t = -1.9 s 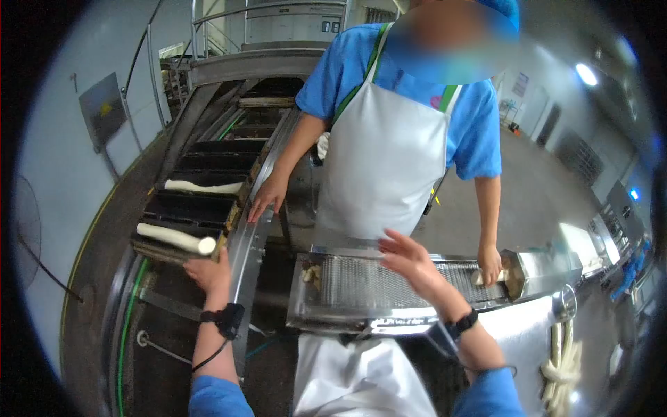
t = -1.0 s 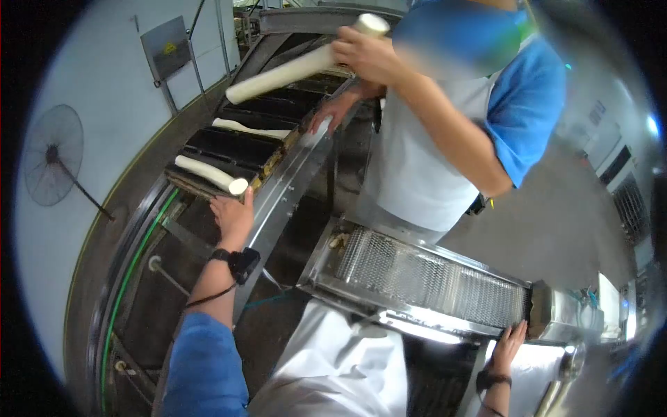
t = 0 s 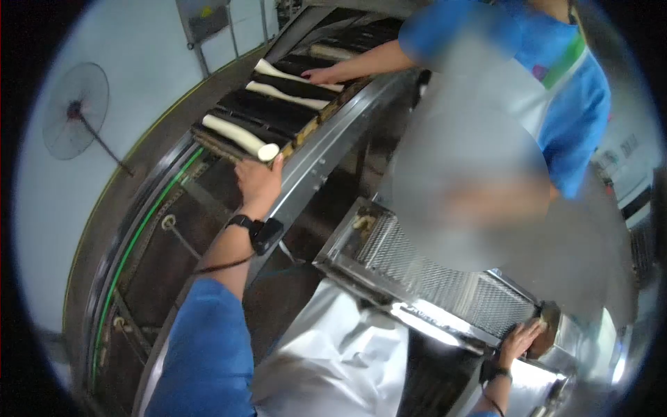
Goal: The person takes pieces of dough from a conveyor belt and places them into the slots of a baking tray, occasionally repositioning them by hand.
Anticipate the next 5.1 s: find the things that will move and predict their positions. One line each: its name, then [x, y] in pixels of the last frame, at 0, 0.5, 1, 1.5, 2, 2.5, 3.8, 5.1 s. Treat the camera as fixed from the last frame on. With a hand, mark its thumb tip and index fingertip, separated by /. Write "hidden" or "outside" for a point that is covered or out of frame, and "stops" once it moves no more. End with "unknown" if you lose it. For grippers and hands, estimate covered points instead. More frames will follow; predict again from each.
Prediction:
black slotted baking tray: [271, 109] [272, 87] [201, 103] [180, 109] [250, 95] [258, 113] [68, 217] [68, 217]
white dough log: [240, 137] [240, 137] [240, 137] [240, 137] [240, 137] [207, 151] [29, 248] [29, 248]
white dough log: hidden [529, 324] [528, 321] [240, 88] [234, 119] stops
white dough log: hidden hidden hidden hidden hidden [539, 329] [530, 323] [100, 126]
left hand: [279, 159]/[244, 160] [277, 158]/[240, 161] [277, 157]/[239, 162] [276, 157]/[237, 161] [277, 158]/[239, 162] [247, 162]/[233, 137] [214, 198]/[194, 185] [228, 185]/[218, 159]
right hand: [523, 324]/[540, 321] [516, 326]/[523, 312] [520, 313]/[527, 305] [567, 149]/[544, 69] [491, 405]/[505, 406] outside [497, 307]/[506, 294] [503, 266]/[506, 189]

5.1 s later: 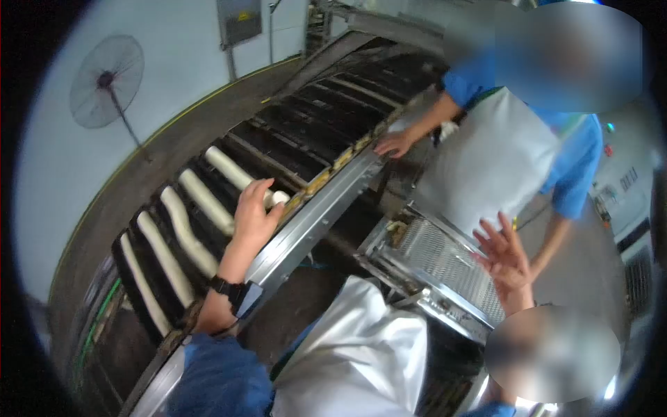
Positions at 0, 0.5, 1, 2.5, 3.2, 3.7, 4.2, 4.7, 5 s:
black slotted baking tray: hidden hidden hidden [338, 122] [327, 122] [328, 117] [324, 119] [310, 125] [314, 122]
white dough log: [242, 177] [162, 330] [162, 330] [162, 330] [162, 330] hidden hidden hidden hidden
white dough log: hidden hidden hidden [540, 316] [540, 316] [526, 299] [515, 301] [496, 230] [322, 135]
left hand: [279, 205]/[269, 181] [267, 183]/[258, 173] [298, 198]/[298, 181] [322, 177]/[296, 156] [327, 174]/[293, 155] [329, 171]/[292, 164] stops
right hand: [493, 268]/[498, 215] [502, 377]/[516, 378] [506, 365]/[521, 367] [503, 358]/[519, 359] [504, 350]/[520, 353] [504, 310]/[519, 299] [478, 303]/[485, 291] [530, 210]/[522, 204] [489, 173]/[474, 137]

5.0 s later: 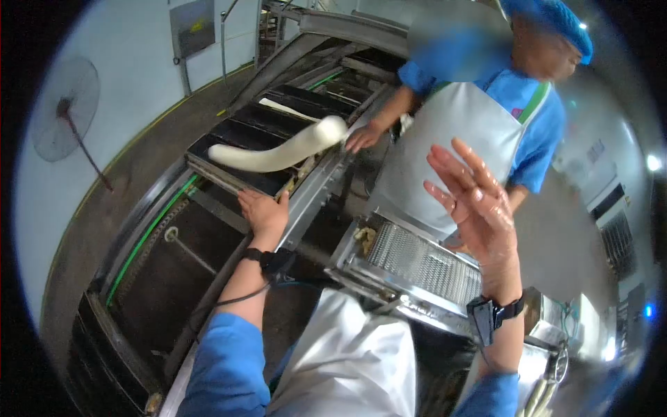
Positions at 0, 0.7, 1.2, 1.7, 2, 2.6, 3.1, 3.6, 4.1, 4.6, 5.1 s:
black slotted baking tray: [266, 141] [298, 137] [305, 130] [308, 133] [303, 136] [307, 134] [302, 131] [275, 134] [281, 127] [308, 130] [317, 123]
white dough log: [277, 155] [235, 169] stops
white dough log: hidden hidden hidden hidden hidden hidden [505, 305] [499, 294] [309, 125] [261, 142] [261, 142]
right hand: [482, 190]/[457, 150] [501, 351]/[512, 349] [505, 323]/[516, 319] [506, 321]/[519, 318] [506, 316]/[519, 312] [502, 311]/[517, 298] [504, 305]/[504, 301] [493, 292]/[496, 288] [498, 142]/[485, 119] [488, 318]/[501, 315] [505, 313]/[520, 303]

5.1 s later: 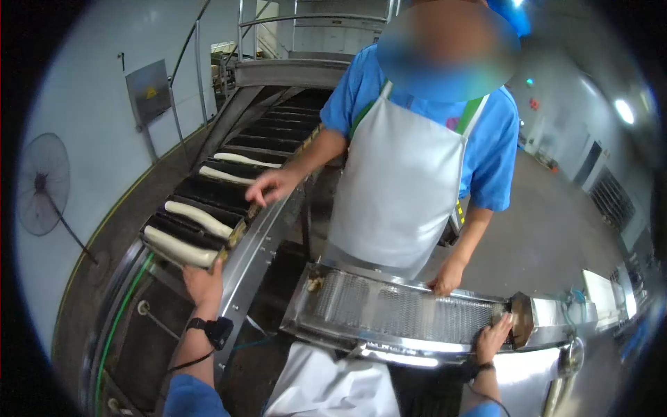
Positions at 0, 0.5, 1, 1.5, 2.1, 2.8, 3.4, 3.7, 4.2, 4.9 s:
black slotted baking tray: [214, 203] [197, 209] [156, 225] [165, 220] [181, 210] stops
white dough log: hidden [491, 324] [456, 294] [184, 215] stops
right hand: [492, 330]/[507, 314] [488, 326]/[490, 320] [499, 243]/[497, 242] [447, 259]/[452, 212] [498, 416]/[513, 412] [491, 363]/[510, 361] [495, 353]/[514, 351] unknown

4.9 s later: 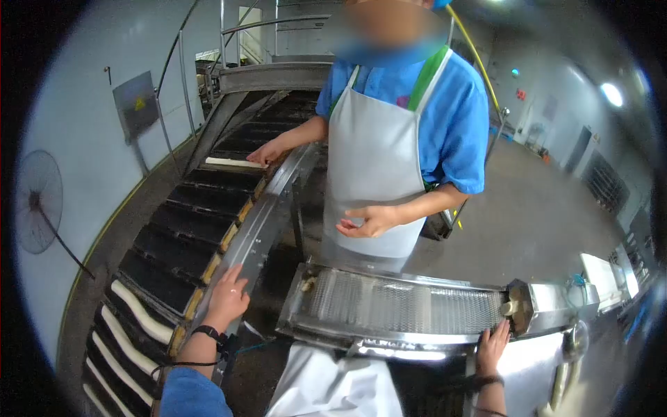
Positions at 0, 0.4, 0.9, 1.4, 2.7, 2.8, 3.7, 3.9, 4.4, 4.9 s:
black slotted baking tray: [248, 144] [248, 144] [248, 144] [248, 144] [248, 144] [248, 144] [248, 144] [248, 144] [190, 249] [202, 227]
white dough log: [509, 309] [509, 309] [487, 312] [494, 346] [489, 354] [477, 348] [188, 229] stops
left hand: [244, 294]/[245, 282] [245, 295]/[245, 284] [242, 294]/[243, 285] [243, 296]/[244, 286] [250, 290]/[250, 282] [251, 287]/[252, 280] [270, 249]/[271, 242] [263, 250]/[262, 241] [190, 284]/[166, 280] [226, 251]/[193, 243]
right hand: [488, 332]/[505, 321] [486, 318]/[501, 297] [478, 314]/[478, 311] [474, 375]/[481, 368] [470, 374]/[469, 367] [459, 358]/[458, 350] [431, 289]/[432, 275] [488, 323]/[499, 317] [494, 338]/[509, 337] [482, 314]/[498, 310]

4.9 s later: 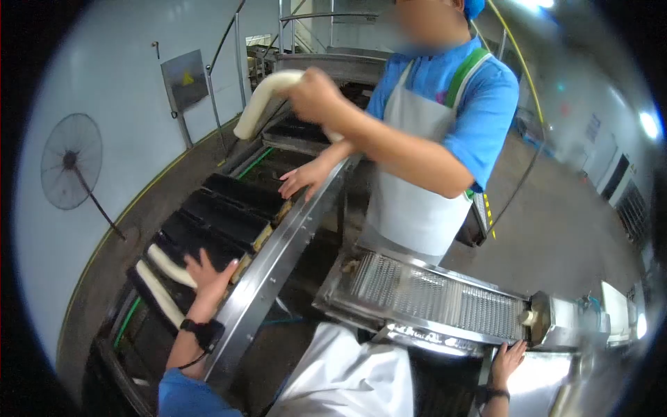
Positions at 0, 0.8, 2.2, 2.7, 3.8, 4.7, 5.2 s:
black slotted baking tray: [203, 245] [228, 214] [207, 229] [226, 215] [204, 222] [163, 270] [163, 270]
white dough log: [528, 317] [506, 316] [211, 219] [224, 210] [201, 218] [155, 266] [155, 266]
white dough log: hidden hidden hidden [520, 324] [499, 303] [201, 229] [191, 244]
left hand: [236, 264]/[199, 251] [268, 220]/[232, 203] [260, 223]/[217, 207] [265, 226]/[253, 216] [260, 229]/[236, 214] [223, 210]/[216, 210] [187, 228]/[188, 236]
right hand: [506, 345]/[522, 342] [492, 323]/[508, 308] [405, 235]/[418, 178] [493, 342]/[510, 332] [510, 287]/[517, 275] [482, 349]/[501, 335] [505, 401]/[519, 400]

